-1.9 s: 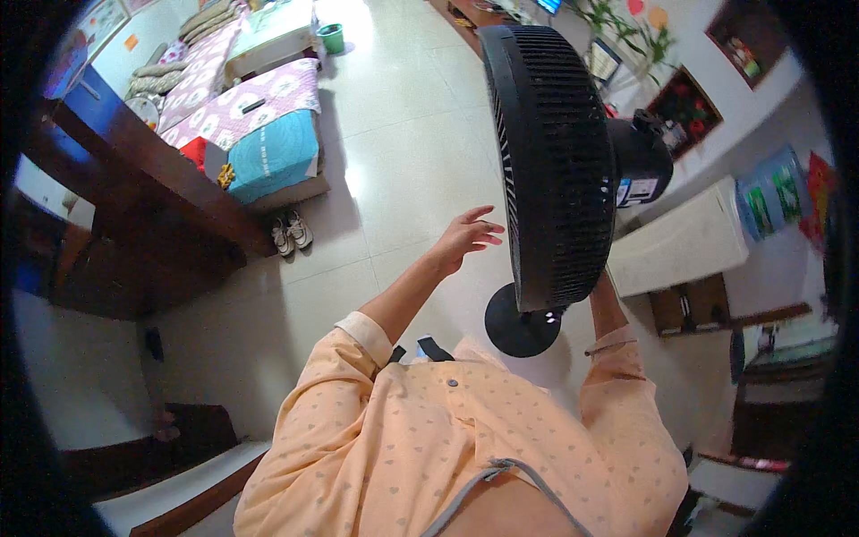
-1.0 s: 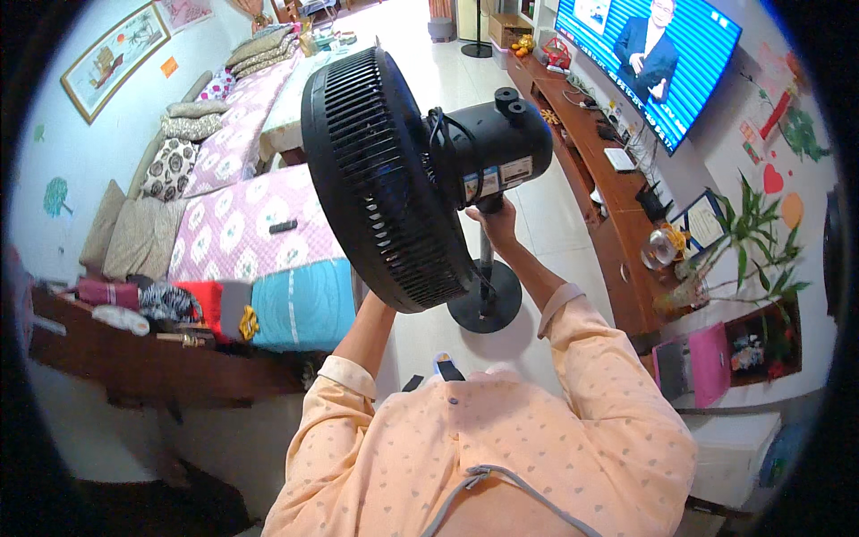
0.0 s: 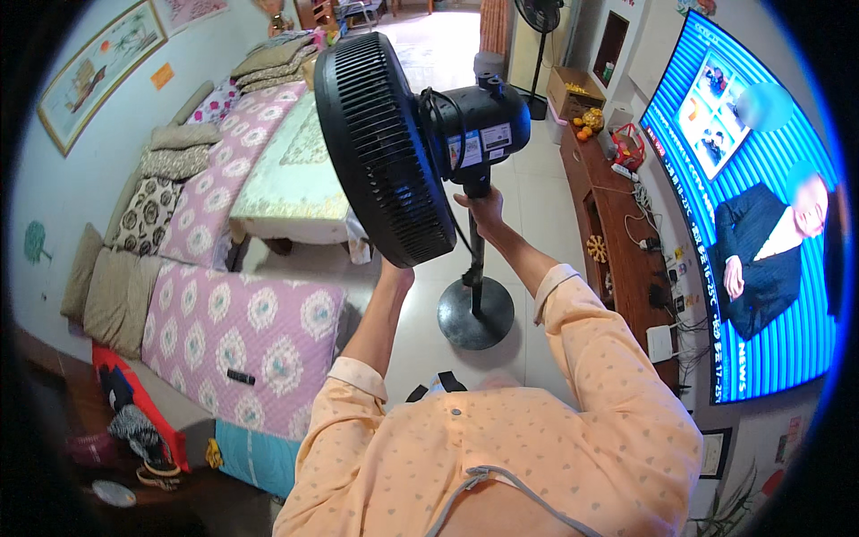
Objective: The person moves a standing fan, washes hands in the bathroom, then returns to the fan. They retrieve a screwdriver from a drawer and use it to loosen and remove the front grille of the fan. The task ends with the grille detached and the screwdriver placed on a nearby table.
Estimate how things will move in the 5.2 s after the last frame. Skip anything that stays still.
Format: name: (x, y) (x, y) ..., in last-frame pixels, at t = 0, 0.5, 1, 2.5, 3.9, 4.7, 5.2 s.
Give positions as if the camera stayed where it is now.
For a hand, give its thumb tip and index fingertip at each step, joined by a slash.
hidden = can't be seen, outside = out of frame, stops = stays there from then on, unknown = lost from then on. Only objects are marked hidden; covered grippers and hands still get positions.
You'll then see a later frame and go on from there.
black standing fan: (432, 164) (468, 61) (460, 24) outside outside outside outside
left hand: (398, 222)/(404, 212) (461, 130)/(452, 124) (455, 76)/(449, 75) (431, 6)/(431, 5) outside outside outside
right hand: (454, 193)/(464, 187) (478, 104)/(482, 97) (472, 57)/(474, 52) (440, 4)/(441, 2) outside outside outside

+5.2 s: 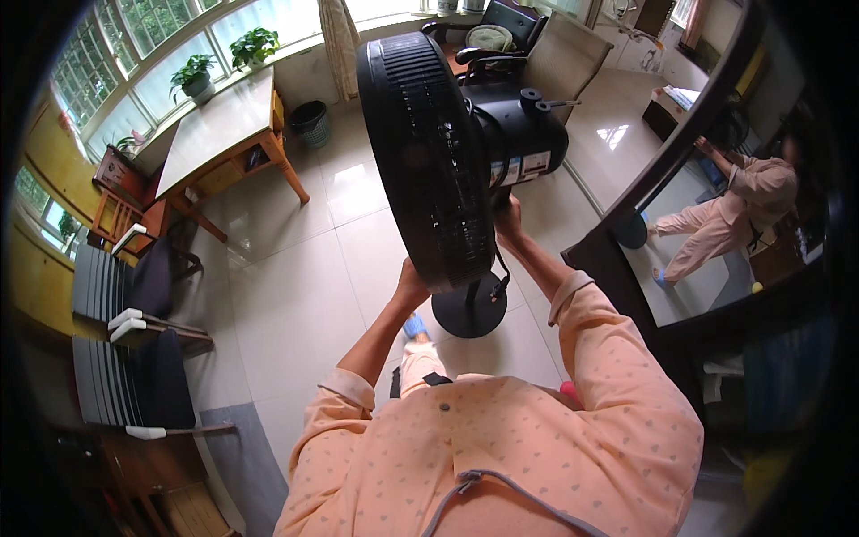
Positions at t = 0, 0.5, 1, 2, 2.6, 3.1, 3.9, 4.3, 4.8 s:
black standing fan: (467, 175) (423, 66) (415, 54) (437, 59) (430, 66) (430, 66) hidden hidden hidden
left hand: (448, 269)/(446, 254) (419, 152)/(417, 140) (419, 130)/(412, 120) (434, 126)/(410, 110) (397, 150)/(392, 145) (292, 217)/(311, 202) outside outside outside
right hand: (473, 203)/(484, 191) (441, 115)/(450, 108) (427, 99)/(430, 91) (447, 105)/(448, 101) (474, 194)/(476, 195) (352, 137)/(333, 160) (406, 516)/(389, 521) outside unknown

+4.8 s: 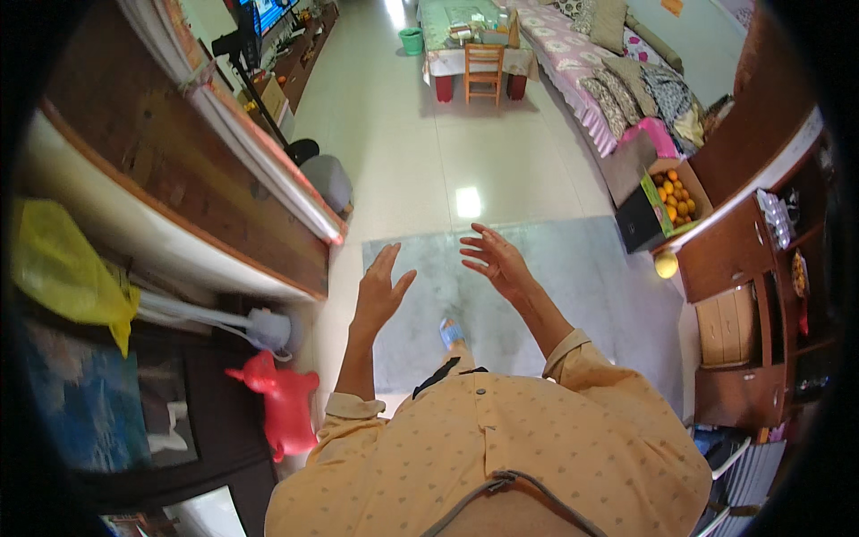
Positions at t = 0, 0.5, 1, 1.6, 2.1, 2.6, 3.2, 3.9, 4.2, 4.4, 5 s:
left hand: (414, 274)/(398, 245) (444, 111)/(442, 91) (375, 53)/(374, 46) outside/(369, 1) outside outside outside outside outside stops
right hand: (488, 234)/(476, 226) (475, 88)/(460, 94) (388, 30)/(378, 38) (400, 1)/(394, 4) outside outside outside outside outside stops

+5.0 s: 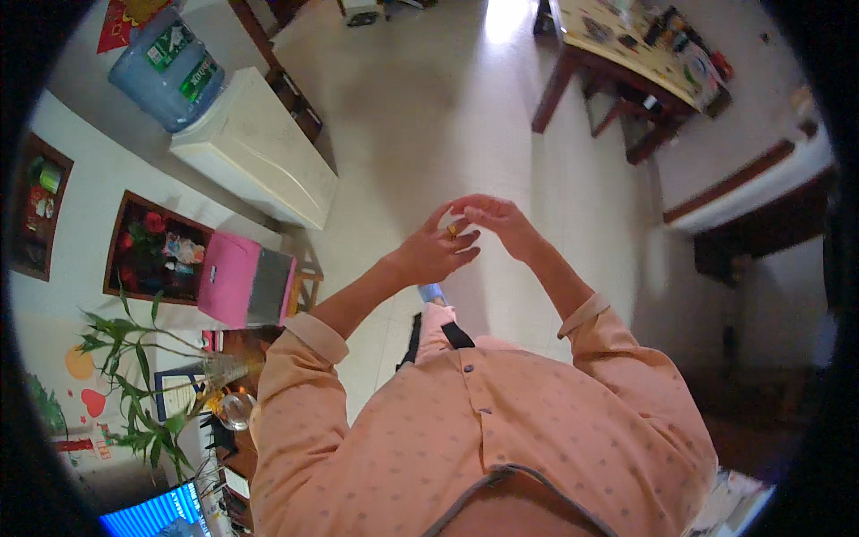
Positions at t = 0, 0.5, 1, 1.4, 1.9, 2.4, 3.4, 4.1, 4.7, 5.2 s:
left hand: (456, 257)/(470, 250) (404, 76)/(416, 67) (360, 8)/outside outside outside outside (215, 15)/(212, 18) (191, 26)/(188, 29) (180, 39)/(177, 41) (166, 54)/(163, 56)
right hand: (468, 210)/(456, 204) (419, 54)/(412, 55) outside outside outside outside (225, 3)/(223, 7) (204, 18)/(203, 21) (187, 33)/(186, 36) (170, 51)/(169, 54)

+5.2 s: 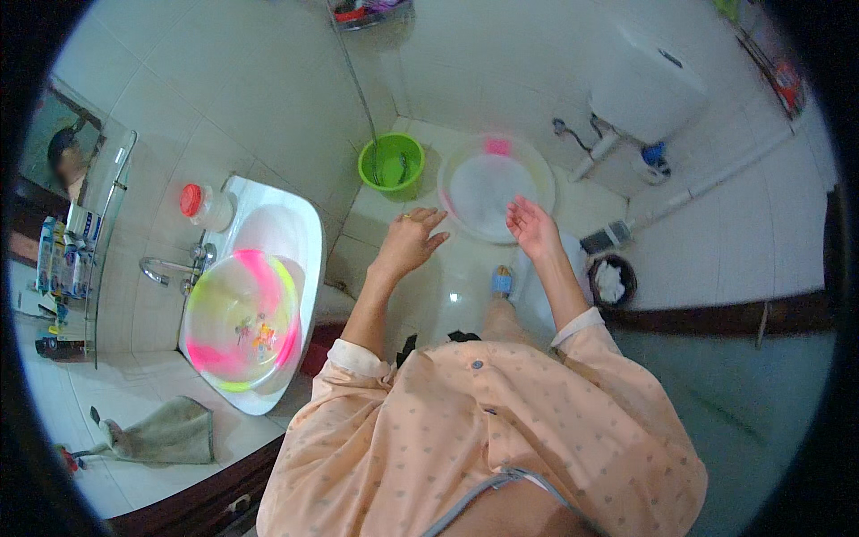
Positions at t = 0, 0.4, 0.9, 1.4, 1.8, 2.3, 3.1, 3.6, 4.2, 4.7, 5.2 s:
left hand: (444, 236)/(443, 212) (445, 139)/(438, 117) (355, 28)/(349, 2) (337, 2)/outside (355, 26)/(345, 20) (344, 169)/(353, 160) (454, 506)/(445, 492) outside outside outside outside
right hand: (528, 202)/(516, 199) (503, 103)/(491, 105) (402, 15)/(396, 22) outside outside/(357, 2) (360, 106)/(350, 126) (398, 459)/(405, 464) outside outside outside outside

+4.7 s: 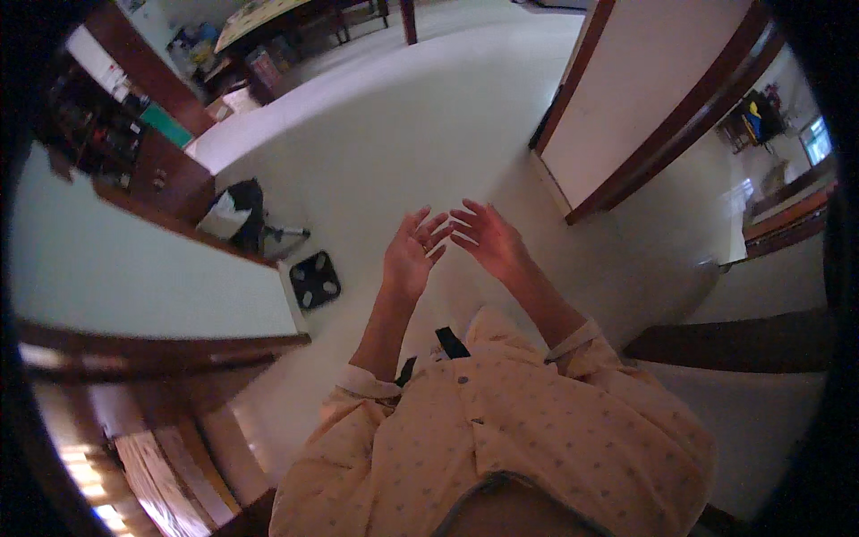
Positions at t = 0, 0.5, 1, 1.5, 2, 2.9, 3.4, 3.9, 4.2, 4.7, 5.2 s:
left hand: (406, 215)/(429, 208) (401, 62)/(416, 63) outside outside outside outside outside outside outside outside (684, 4)/(685, 7)
right hand: (490, 204)/(464, 203) (481, 52)/(463, 55) outside outside outside outside outside outside outside (679, 8)/(678, 8) (689, 9)/(687, 8)

